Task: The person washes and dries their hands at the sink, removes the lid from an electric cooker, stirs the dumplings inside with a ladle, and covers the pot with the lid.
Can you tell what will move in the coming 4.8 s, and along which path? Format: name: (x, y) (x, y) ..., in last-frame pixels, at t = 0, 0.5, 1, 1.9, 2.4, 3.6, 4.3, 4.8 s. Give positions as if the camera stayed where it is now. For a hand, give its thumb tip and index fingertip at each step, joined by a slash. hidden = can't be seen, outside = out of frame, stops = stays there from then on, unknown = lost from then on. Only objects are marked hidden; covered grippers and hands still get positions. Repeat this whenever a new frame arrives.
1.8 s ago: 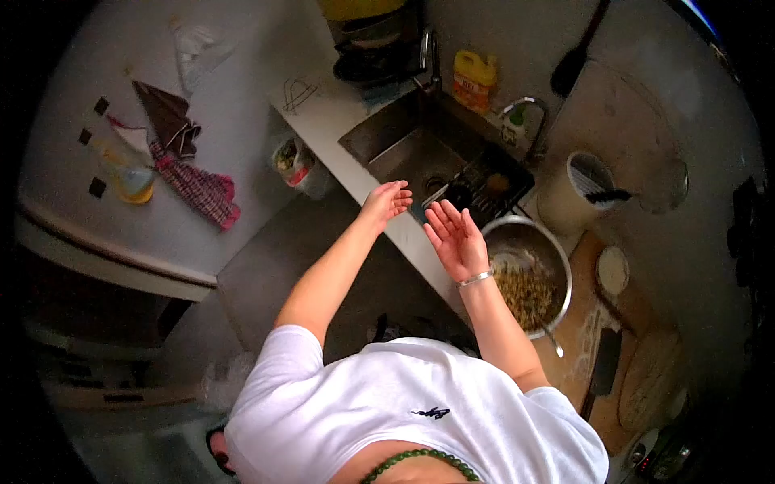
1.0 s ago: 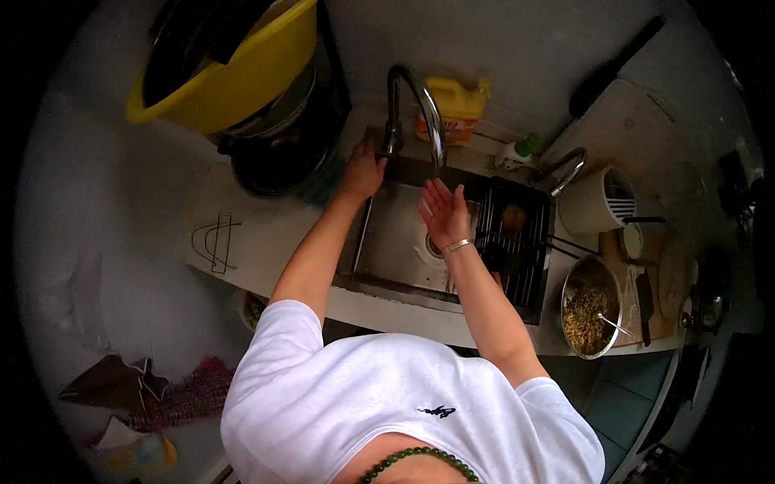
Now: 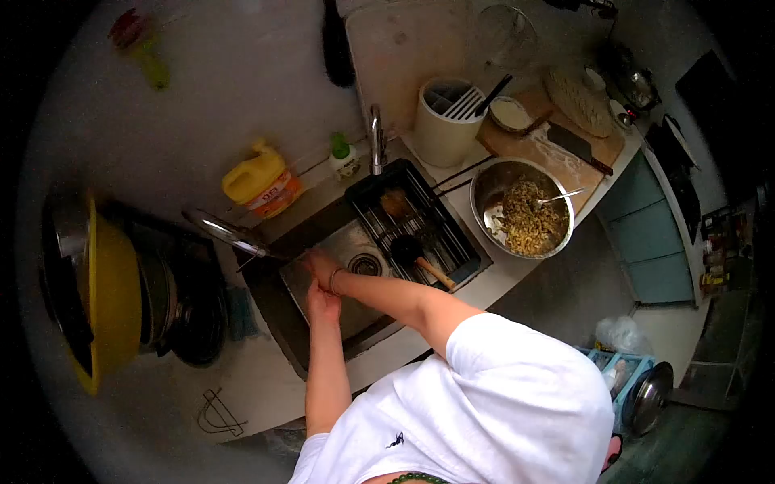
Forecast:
left hand: (308, 272)/(315, 263) (296, 268)/(307, 274) (309, 268)/(311, 257) (307, 254)/(301, 250) (298, 252)/(292, 251) (296, 251)/(303, 259) (306, 258)/(317, 256) (317, 256)/(324, 253)
right hand: (306, 270)/(303, 256) (312, 291)/(304, 278) (304, 262)/(301, 270) (296, 243)/(292, 259) (295, 254)/(297, 254) (305, 280)/(301, 275) (306, 269)/(304, 264) (319, 266)/(311, 253)

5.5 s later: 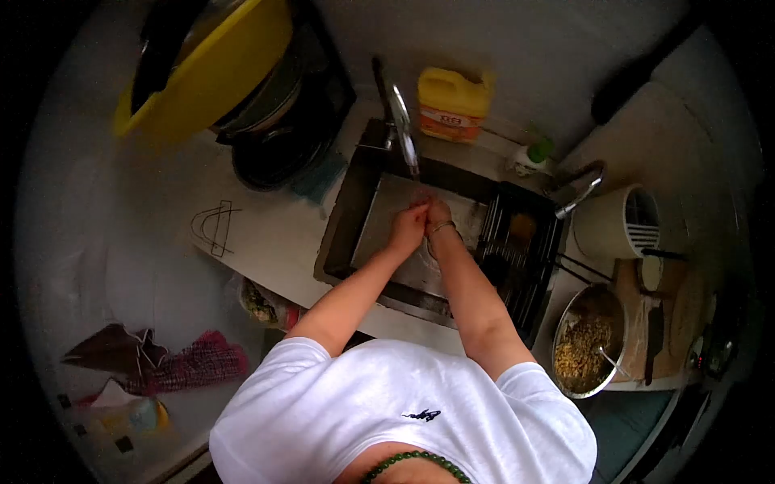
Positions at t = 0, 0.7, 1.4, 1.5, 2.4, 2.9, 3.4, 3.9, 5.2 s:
left hand: (428, 218)/(427, 202) (390, 167)/(389, 169) (395, 208)/(408, 216) (392, 221)/(397, 233) (343, 293)/(354, 282) (133, 380)/(127, 390) (118, 409)/(115, 398) (178, 400)/(176, 389) (650, 425)/(653, 421)
right hand: (428, 190)/(416, 196) (408, 201)/(405, 203) (409, 231)/(401, 220) (381, 260)/(386, 242) (395, 265)/(391, 240) (229, 353)/(208, 331) (117, 381)/(114, 369) (115, 406)/(114, 388) (646, 442)/(650, 440)

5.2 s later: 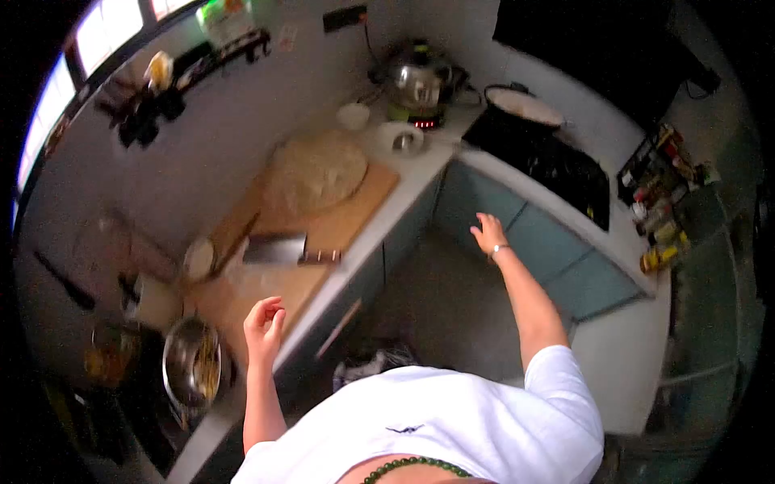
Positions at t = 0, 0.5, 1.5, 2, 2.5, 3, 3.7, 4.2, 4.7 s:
steel ladle: (426, 143) (426, 143) (419, 138) (384, 99) (382, 90) (382, 87) (385, 90) (385, 92) (389, 85)
domed steel lid with green knob: (418, 70) (418, 70) (418, 70) (418, 70) (421, 72) (418, 47) (422, 74) stops
left hand: (280, 303)/(280, 295) (417, 51)/(415, 47) (423, 33)/(421, 32) (428, 38)/(426, 37) (428, 54)/(427, 46) (418, 26)/(415, 23) (429, 52)/(426, 44) (429, 54)/(426, 46) (390, 22)/(386, 15)
right hand: (473, 227)/(478, 214) (476, 154)/(477, 144) (462, 141)/(463, 134) (428, 107)/(426, 103) (411, 89)/(412, 84) (413, 85)/(409, 79) (413, 89)/(410, 83) (415, 89)/(412, 84) (408, 85)/(406, 84)

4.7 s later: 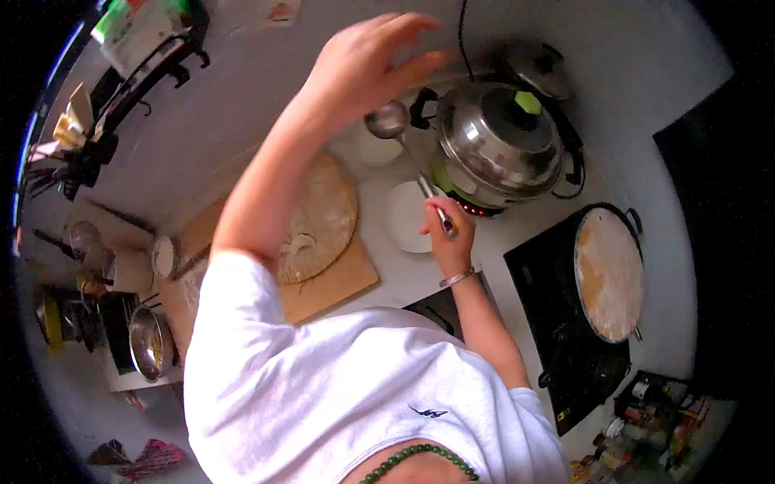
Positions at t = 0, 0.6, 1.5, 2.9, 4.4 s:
steel ladle: (414, 167) (394, 160) (391, 150) (432, 173) (472, 269)
left hand: (437, 62)/(436, 31) (358, 258)/(358, 249) (344, 243)/(345, 235) (349, 226)/(351, 217) (543, 118)/(544, 93)
right hand: (429, 209)/(427, 204) (406, 175)/(405, 175) (405, 186)/(405, 181) (484, 185)/(475, 191) (504, 295)/(496, 297)

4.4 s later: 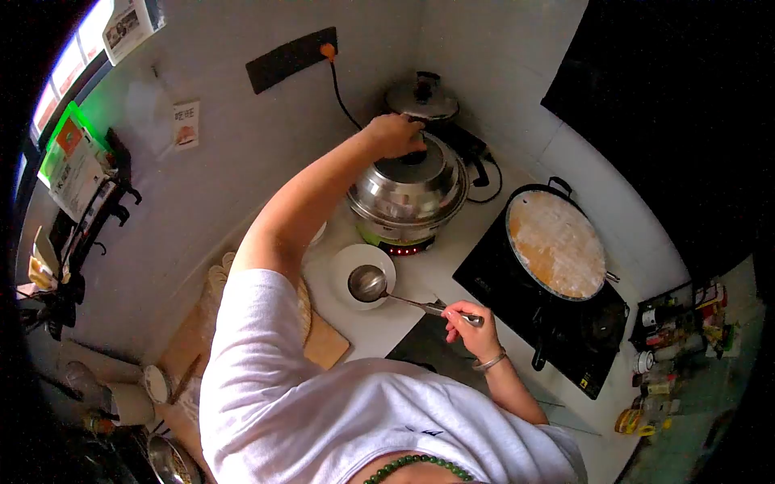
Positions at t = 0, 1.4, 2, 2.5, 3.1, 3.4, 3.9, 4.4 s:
steel ladle: (412, 302) (413, 303) (410, 304) (409, 303) (413, 278) (438, 206) (456, 171) (442, 217)
domed steel lid with green knob: (408, 174) (412, 176) (410, 174) (408, 132) (374, 78) (342, 59) (329, 63) (331, 71)
left hand: (424, 147)/(419, 124) (426, 150)/(416, 130) (424, 145)/(414, 130) (387, 97)/(378, 92) (318, 70)/(328, 81) (292, 82)/(310, 86) (272, 94)/(298, 98) (280, 96)/(304, 102)
right hand: (449, 311)/(444, 316) (448, 315)/(443, 319) (450, 315)/(444, 319) (450, 314)/(446, 319) (481, 274)/(474, 282) (509, 192)/(499, 203) (507, 208)/(492, 195) (484, 238)/(472, 232)

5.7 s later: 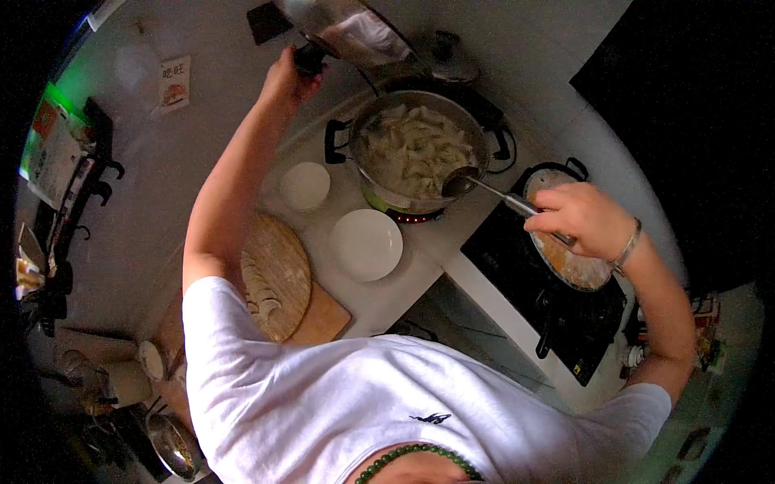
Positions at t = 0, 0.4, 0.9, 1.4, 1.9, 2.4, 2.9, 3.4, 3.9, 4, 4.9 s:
steel ladle: (499, 195) (459, 193) (462, 169) (477, 213) (415, 275) (416, 273) (417, 271) (414, 263) (399, 259) (392, 257) (375, 263)
domed steel lid with green knob: (348, 28) (355, 37) (377, 48) (398, 63) (436, 111) (425, 141) (431, 144) (421, 142) stops
left hand: (292, 47)/(314, 57) (292, 50)/(315, 60) (302, 37)/(321, 49) (304, 18)/(323, 36) (431, 62)/(413, 48) (437, 110)/(434, 92) (450, 116)/(444, 92) (407, 189)/(402, 176) (362, 279)/(366, 276) (362, 275)/(369, 272) (321, 351)/(314, 345)
right hand: (554, 230)/(538, 223) (496, 222)/(484, 215) (483, 200)/(472, 191) (540, 277)/(533, 262) (463, 298)/(457, 291) (456, 294)/(449, 287) (459, 290)/(450, 284) (455, 278)/(450, 271) (455, 268)/(445, 263) (452, 269)/(442, 263) (406, 295)/(396, 298)

